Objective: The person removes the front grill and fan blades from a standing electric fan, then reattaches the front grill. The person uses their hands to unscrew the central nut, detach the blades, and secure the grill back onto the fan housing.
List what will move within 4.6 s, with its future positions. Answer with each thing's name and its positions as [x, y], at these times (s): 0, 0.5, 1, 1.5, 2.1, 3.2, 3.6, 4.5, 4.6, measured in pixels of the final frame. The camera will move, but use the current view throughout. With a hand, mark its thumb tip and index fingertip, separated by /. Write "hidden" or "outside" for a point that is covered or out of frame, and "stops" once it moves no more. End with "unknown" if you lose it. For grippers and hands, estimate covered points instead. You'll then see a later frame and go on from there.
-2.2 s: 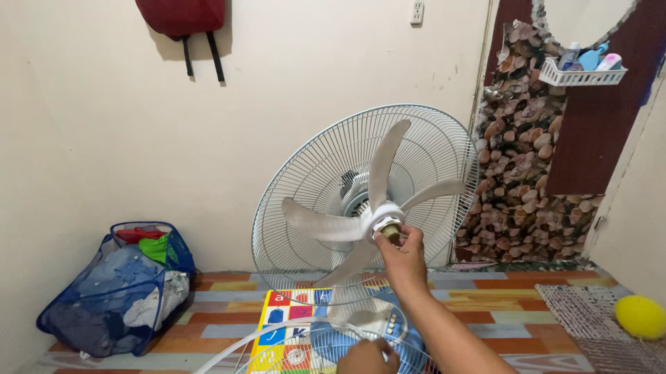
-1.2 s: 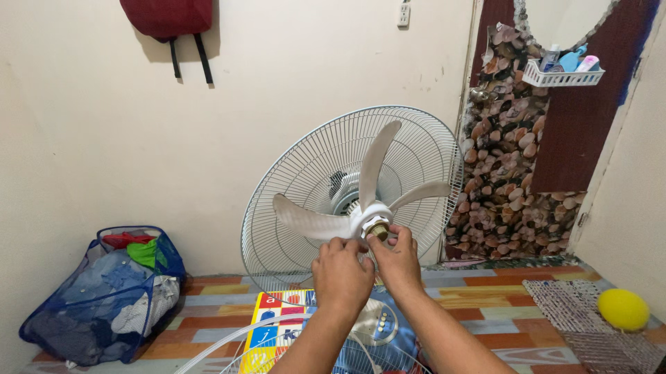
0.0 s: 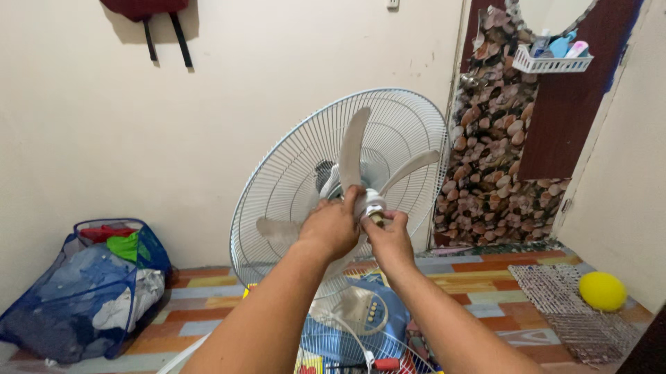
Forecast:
electric fan with blue base: [338, 192] [344, 185] [346, 186] [349, 186] [347, 181] [346, 182] [343, 182] stops
brass-colored blade nut: [377, 218] [381, 211] [383, 209] [383, 210] [385, 214] [385, 206] [385, 208] [375, 218] [375, 220]
left hand: [359, 221]/[358, 190] [364, 220]/[369, 183] [369, 227]/[370, 183] [364, 224]/[376, 180] [367, 217]/[375, 180] [367, 234]/[372, 182] [369, 216]/[373, 180] [362, 228]/[373, 181] [361, 228]/[373, 183]
right hand: [363, 216]/[383, 212] [368, 210]/[384, 213] [370, 207]/[386, 215] [374, 208]/[367, 214] [373, 208]/[364, 229] [379, 201]/[372, 213] [380, 202]/[384, 214] [365, 226]/[384, 201] [363, 222]/[385, 203]

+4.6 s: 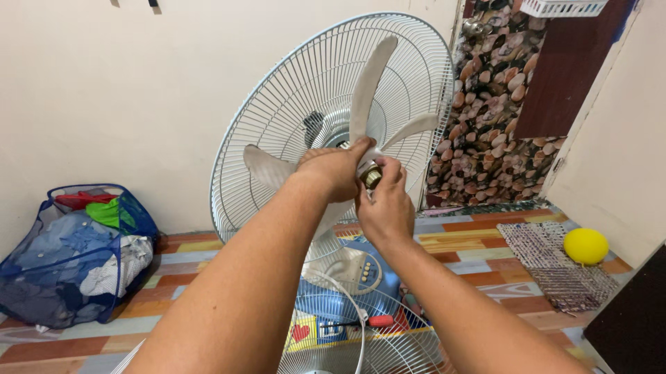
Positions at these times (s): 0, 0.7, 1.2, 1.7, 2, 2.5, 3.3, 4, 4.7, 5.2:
electric fan with blue base: [333, 138] [335, 136] [337, 136] [342, 143] [339, 143] [334, 148] [342, 150] [353, 139] [345, 144] [345, 141]
gray five-blade fan propeller: [364, 161] [365, 162] [368, 155] [370, 160] [366, 159] [365, 162] [353, 165] [360, 166] [348, 171] [354, 168]
brass-colored blade nut: [371, 178] [371, 177] [375, 170] [380, 178] [374, 179] [374, 179] [360, 180] [365, 181] [355, 187] [361, 187]
left hand: [356, 187]/[369, 139] [360, 190]/[375, 147] [354, 184]/[374, 143] [362, 182]/[376, 141] [362, 184]/[374, 142] [349, 186]/[371, 147] [358, 205]/[356, 156] [331, 215]/[340, 161] [355, 181]/[313, 173] [356, 184]/[318, 174]
right hand: [358, 181]/[382, 160] [358, 177]/[383, 163] [369, 170]/[377, 181] [373, 173]/[385, 172] [369, 176]/[385, 170] [367, 189]/[384, 178] [366, 186]/[368, 176] [374, 178]/[373, 171] [360, 180]/[371, 166] [380, 190]/[398, 170]

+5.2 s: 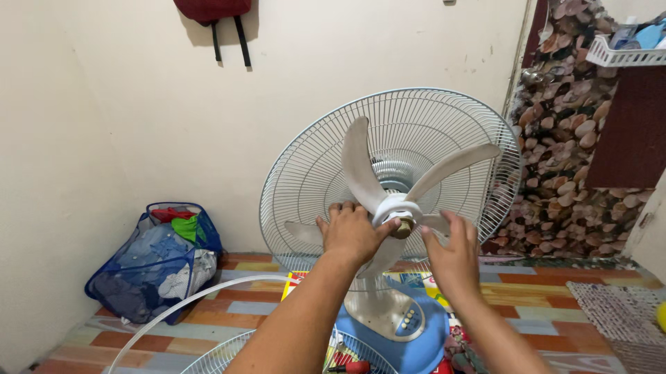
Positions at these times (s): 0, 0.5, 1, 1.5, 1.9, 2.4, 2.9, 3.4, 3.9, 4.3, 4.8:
electric fan with blue base: [390, 187] [388, 193] [378, 220] stops
round wire front grill: [307, 358] [307, 358] [307, 358] [307, 358] outside outside outside outside outside outside outside
white plastic rim ring: [219, 335] [219, 335] [219, 335] [219, 335] [219, 335] [163, 362] [177, 345] outside outside outside outside
red-handled screwdriver: [352, 368] [352, 368] [352, 368] [352, 368] [352, 368] [243, 346] outside outside outside outside outside
left hand: [399, 225]/[365, 212] [401, 229]/[364, 215] [366, 239]/[344, 223] [295, 314]/[279, 297] [261, 360]/[245, 342] outside/[217, 361] outside outside outside outside outside
right hand: [424, 232]/[444, 214] [395, 264]/[409, 250] [371, 234]/[396, 230] [344, 329]/[357, 307] outside [317, 350]/[314, 362] outside outside outside outside outside

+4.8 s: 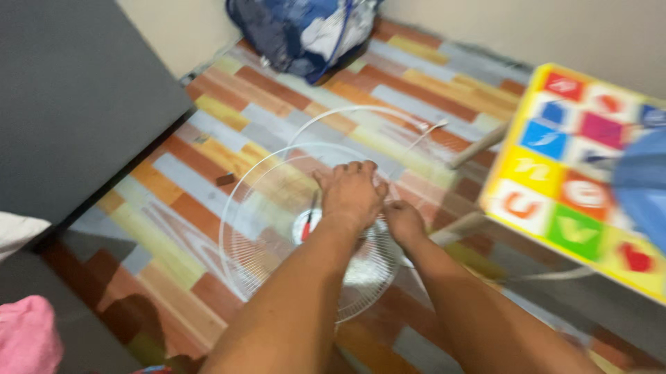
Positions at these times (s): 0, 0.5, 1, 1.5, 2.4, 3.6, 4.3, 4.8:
electric fan with blue base: [643, 187] [643, 187] [643, 187] outside outside outside outside outside
left hand: [382, 186]/[370, 170] [531, 108]/[501, 84] outside unknown
right hand: [384, 204]/[386, 208] [518, 112]/[498, 130] outside outside unknown

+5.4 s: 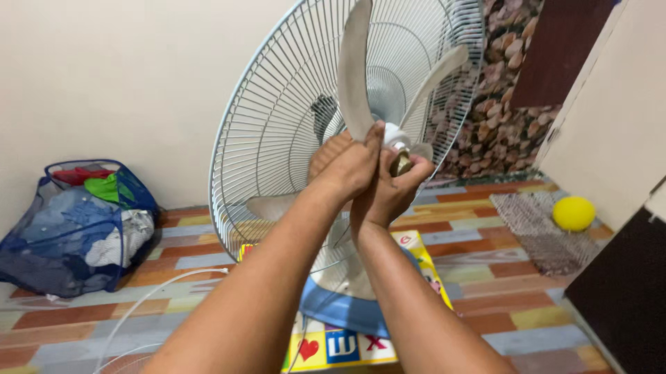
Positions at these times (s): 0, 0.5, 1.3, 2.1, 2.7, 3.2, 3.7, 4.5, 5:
gray five-blade fan propeller: [385, 140] [381, 146] [386, 144] [385, 144] [377, 149] [392, 150] [387, 147] [386, 152] [386, 154]
brass-colored blade nut: [402, 164] [398, 167] [405, 165] [402, 167] [389, 169] [404, 172] stops
left hand: [380, 132]/[363, 159] [381, 123]/[359, 138] [389, 129]/[359, 160] [386, 129]/[365, 155] [392, 160]/[391, 139] [389, 130]/[364, 161] [387, 132]/[363, 158] [399, 133]/[370, 166] [401, 126]/[371, 159]
right hand: [394, 149]/[408, 162] [378, 155]/[407, 147] [403, 146]/[402, 173] [395, 151]/[407, 162] [375, 155]/[391, 147] [393, 158]/[416, 159] [389, 161]/[410, 154] [373, 180]/[404, 154] [379, 170]/[409, 151]

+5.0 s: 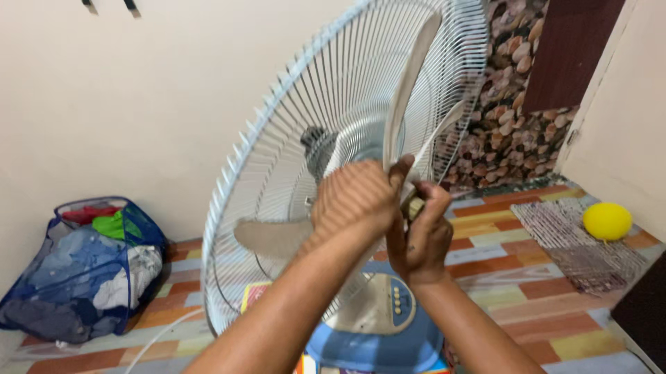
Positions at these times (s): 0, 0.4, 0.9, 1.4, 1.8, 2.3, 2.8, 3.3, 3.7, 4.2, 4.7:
electric fan with blue base: [346, 158] [347, 155] [352, 171] [359, 158] [355, 160] [351, 161] [348, 161] [349, 159] [341, 169] [334, 163] [336, 161]
gray five-blade fan propeller: [398, 187] [398, 181] [394, 175] [399, 165] [392, 165] [397, 164] [400, 164] [393, 166] [393, 160] [393, 160] [391, 166]
brass-colored blade nut: [414, 208] [420, 199] hidden hidden hidden [421, 186] [422, 187] [419, 184] [417, 182] [415, 180] [410, 189]
left hand: [414, 156]/[380, 193] [407, 163]/[374, 200] [406, 175]/[390, 194] [402, 170]/[394, 173] [398, 168]/[390, 192] [395, 163]/[383, 188] [397, 167]/[383, 190] [399, 170]/[388, 188] [395, 160]/[376, 181] [390, 167]/[366, 182] [391, 160]/[376, 193]
right hand: [390, 207]/[424, 181] [411, 199]/[418, 198] [410, 164]/[418, 187] [416, 158]/[423, 179] [414, 163]/[419, 184] [409, 164]/[414, 178] [411, 174]/[424, 176] [413, 162]/[413, 179] [411, 162]/[405, 176] [408, 164]/[416, 179] [386, 198]/[419, 162]

